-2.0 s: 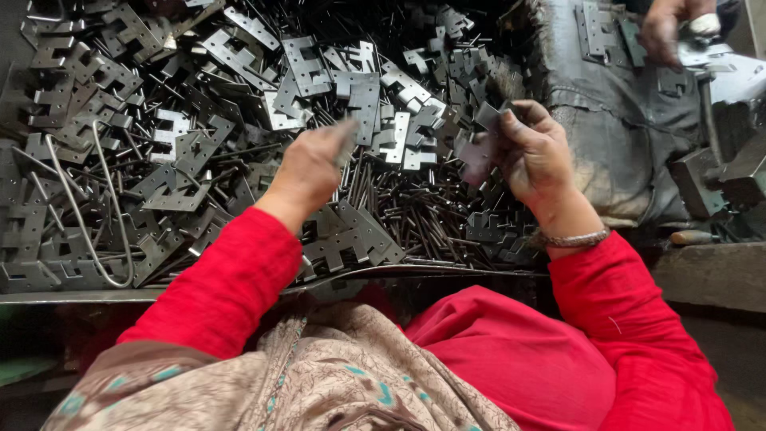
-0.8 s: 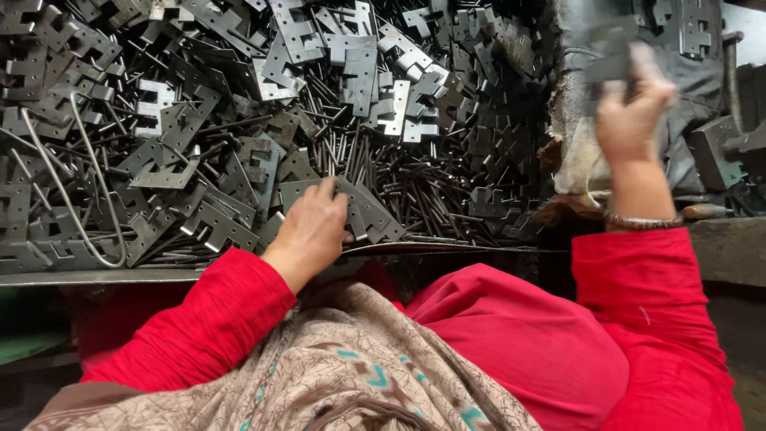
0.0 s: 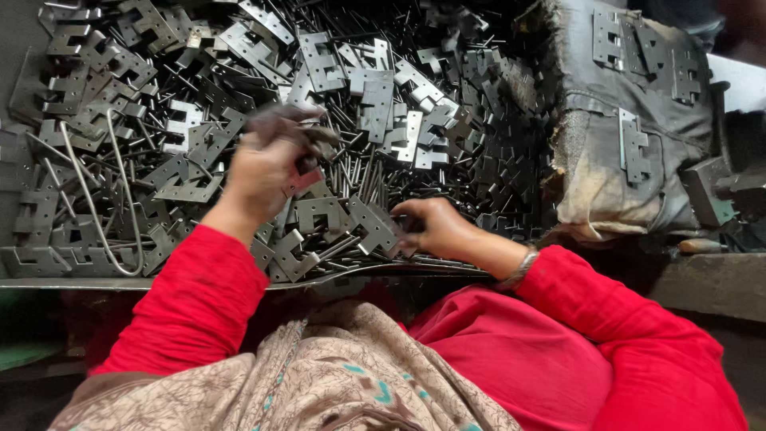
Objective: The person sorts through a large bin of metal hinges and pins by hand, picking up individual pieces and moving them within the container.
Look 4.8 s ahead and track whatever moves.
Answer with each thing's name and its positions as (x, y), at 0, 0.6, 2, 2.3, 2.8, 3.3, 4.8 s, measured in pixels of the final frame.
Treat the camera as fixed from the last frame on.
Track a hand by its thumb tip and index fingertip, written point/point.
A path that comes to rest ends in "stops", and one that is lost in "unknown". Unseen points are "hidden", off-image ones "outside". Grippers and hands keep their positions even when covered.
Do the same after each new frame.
steel hinge leaf: (299, 146) (369, 165) hidden (632, 151) (632, 151) (632, 151) hidden
steel hinge leaf: (378, 226) (458, 164) hidden (641, 154) (641, 154) (641, 154) hidden
steel hinge leaf: (320, 215) hidden (323, 198) (312, 183) (238, 113) (350, 186) (626, 113)
steel hinge leaf: hidden (364, 228) (364, 228) (364, 228) (396, 228) (469, 178) (632, 116)
left hand: (296, 122)/(313, 118) (370, 157)/(366, 153) (328, 226)/(325, 195) (327, 192)/(319, 179) (276, 143)/(259, 69) (335, 189)/(341, 180) (335, 228)/(337, 225)
right hand: (402, 243)/(391, 215) (471, 183)/(461, 160) (636, 152)/(672, 111) (479, 185)/(458, 159) (421, 230)/(398, 218) (484, 155)/(474, 156) (601, 143)/(619, 98)

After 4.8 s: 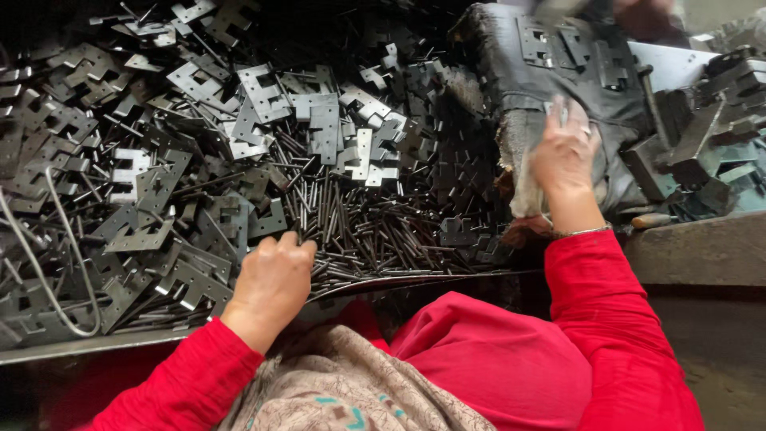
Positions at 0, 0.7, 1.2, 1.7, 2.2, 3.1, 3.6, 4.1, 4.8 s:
steel hinge leaf: (559, 114) (543, 153) (543, 153) (543, 153) (543, 153) hidden hidden hidden hidden
steel hinge leaf: (567, 115) (559, 152) (559, 152) (559, 152) (559, 152) hidden hidden hidden hidden
steel hinge leaf: hidden (299, 216) (326, 231) (258, 219) (414, 191) hidden hidden (584, 117) (584, 117)
steel hinge leaf: hidden (395, 157) (416, 185) (393, 174) (404, 173) hidden hidden (593, 121) (593, 121)
steel hinge leaf: hidden hidden hidden hidden hidden (272, 194) (264, 203) (331, 240) (328, 247)
left hand: (302, 260)/(304, 255) (324, 223)/(326, 198) (315, 238)/(313, 228) (280, 187)/(285, 180) (349, 228)/(323, 207) (303, 216)/(277, 211) (285, 212)/(290, 202) (316, 239)/(320, 234) (318, 244)/(326, 240)
right hand: (549, 140)/(557, 97) (412, 150)/(395, 123) (430, 188)/(429, 168) (413, 193)/(406, 156) (431, 191)/(413, 162) (516, 150)/(510, 114) (568, 125)/(570, 83) (472, 156)/(458, 142) (462, 164)/(449, 153)

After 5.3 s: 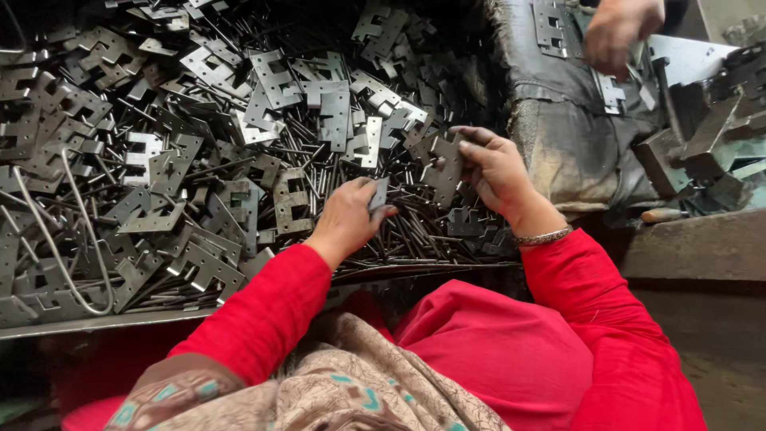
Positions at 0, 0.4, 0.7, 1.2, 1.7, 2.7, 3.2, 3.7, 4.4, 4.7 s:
steel hinge leaf: (378, 195) (356, 195) (373, 205) (638, 91) (593, 125) hidden hidden hidden hidden hidden
steel hinge leaf: (444, 169) (482, 173) (387, 213) (643, 91) (603, 127) hidden hidden hidden hidden hidden
steel hinge leaf: (292, 200) (292, 200) (292, 200) (287, 194) (307, 187) (345, 250) (320, 224) (323, 201) (599, 86) (596, 97)
steel hinge leaf: hidden hidden hidden hidden (459, 218) (429, 172) (408, 191) (344, 226) (606, 89) (603, 99)
left hand: (388, 208)/(377, 195) (378, 172)/(383, 168) (362, 179)/(395, 182) (303, 236)/(299, 214) (289, 183)/(297, 181) (328, 257)/(331, 250) (335, 208)/(347, 200) (302, 181)/(349, 185) (239, 220)/(261, 199) (236, 217)/(257, 212)
right hand: (464, 145)/(454, 133) (490, 148)/(486, 139) (392, 229)/(372, 174) (623, 128)/(643, 85) (473, 226)/(447, 191) (447, 155)/(435, 151) (423, 208)/(391, 193) (386, 249)/(335, 225) (600, 117)/(612, 84) (558, 120)/(564, 85)

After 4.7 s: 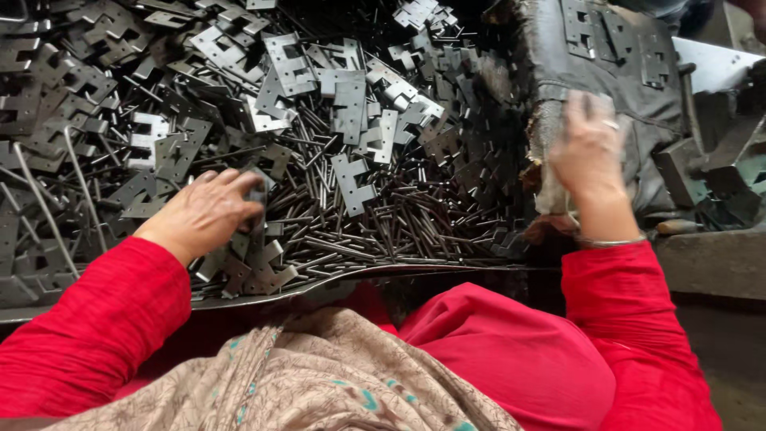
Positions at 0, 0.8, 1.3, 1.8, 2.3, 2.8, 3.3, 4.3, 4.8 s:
steel hinge leaf: (608, 109) (598, 142) (598, 142) hidden hidden hidden hidden hidden hidden
steel hinge leaf: (615, 111) (606, 144) (606, 144) hidden hidden hidden hidden hidden hidden
steel hinge leaf: (254, 192) (273, 192) (327, 186) (331, 186) (459, 142) (606, 137) stops
steel hinge leaf: hidden (395, 193) (448, 186) (456, 164) (467, 142) (616, 139) stops
steel hinge leaf: hidden hidden hidden hidden hidden (296, 198) (345, 179) (334, 198) (458, 164)
steel hinge leaf: hidden hidden hidden hidden hidden hidden (455, 175) (413, 170) (465, 165)
left hand: (237, 210)/(259, 206) (240, 174)/(246, 178) (320, 182)/(336, 171) (339, 158)/(356, 153) (369, 227)/(347, 182) (323, 226)/(306, 220) (342, 189)/(347, 177) (338, 173)/(351, 168) (319, 217)/(293, 193)
right hand: (568, 130)/(576, 94) (400, 199)/(395, 189) (453, 187)/(454, 175) (463, 163)/(465, 129) (482, 161)/(481, 129) (493, 167)/(481, 150) (462, 175)/(460, 169) (416, 180)/(413, 138) (482, 181)/(473, 150)

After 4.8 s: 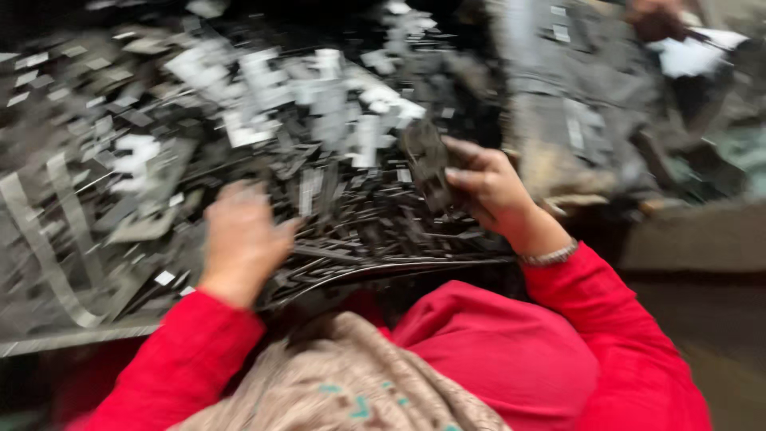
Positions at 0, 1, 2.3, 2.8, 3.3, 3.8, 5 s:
steel hinge leaf: (426, 163) (599, 119) (599, 119) (599, 119) (599, 119) hidden hidden
steel hinge leaf: (433, 163) (608, 122) (608, 122) (608, 122) (608, 122) hidden hidden
steel hinge leaf: hidden (194, 206) (282, 227) (219, 221) (338, 228) (465, 119) (578, 118)
steel hinge leaf: hidden hidden (371, 223) (360, 220) (348, 203) (470, 128) (586, 119)
steel hinge leaf: hidden hidden hidden hidden hidden (266, 186) (184, 165)
left hand: (295, 230)/(266, 209) (203, 195)/(200, 175) (302, 234)/(291, 221) (223, 198)/(223, 186) (306, 200)/(336, 183) (275, 218)/(274, 176) (216, 187)/(192, 125)
right hand: (453, 176)/(442, 145) (489, 235)/(489, 211) (396, 196)/(362, 169) (383, 239)/(369, 205) (365, 211)/(345, 173) (482, 130)/(472, 108) (347, 251)/(333, 198)

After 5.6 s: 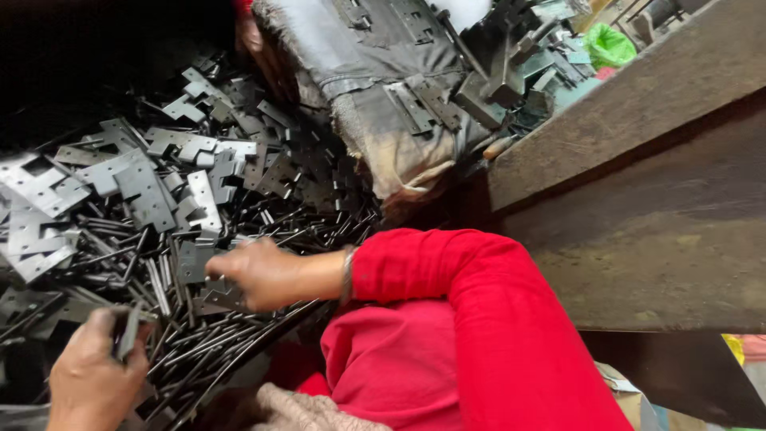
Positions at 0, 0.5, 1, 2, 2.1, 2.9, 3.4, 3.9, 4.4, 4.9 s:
steel hinge leaf: (129, 333) (147, 346) (141, 333) (343, 132) (343, 132) (343, 132) (343, 132) (343, 132) hidden hidden
steel hinge leaf: (223, 291) (201, 247) (124, 356) (351, 128) (351, 128) (351, 128) (351, 128) (351, 128) hidden hidden
steel hinge leaf: hidden hidden hidden (151, 355) (131, 344) (163, 354) (200, 371) (140, 326) (336, 116) (361, 93)
steel hinge leaf: hidden hidden hidden hidden (223, 303) (245, 237) (267, 228) (188, 278) (345, 112) (369, 92)
left hand: (147, 326)/(131, 312) (151, 323)/(156, 306) (110, 329)/(145, 293) (159, 352)/(144, 345) (135, 341)/(125, 336) (157, 369)/(173, 334) (175, 387)/(185, 374) (85, 315)/(125, 281) (150, 312)/(103, 282) (129, 303)/(109, 296)
right hand: (242, 295)/(210, 275) (252, 233)/(210, 210) (197, 357)/(151, 333) (250, 270)/(220, 240) (244, 329)/(201, 295) (267, 239)/(245, 229) (280, 228)/(258, 213) (207, 283)/(160, 253) (356, 127)/(342, 105) (376, 102)/(360, 79)

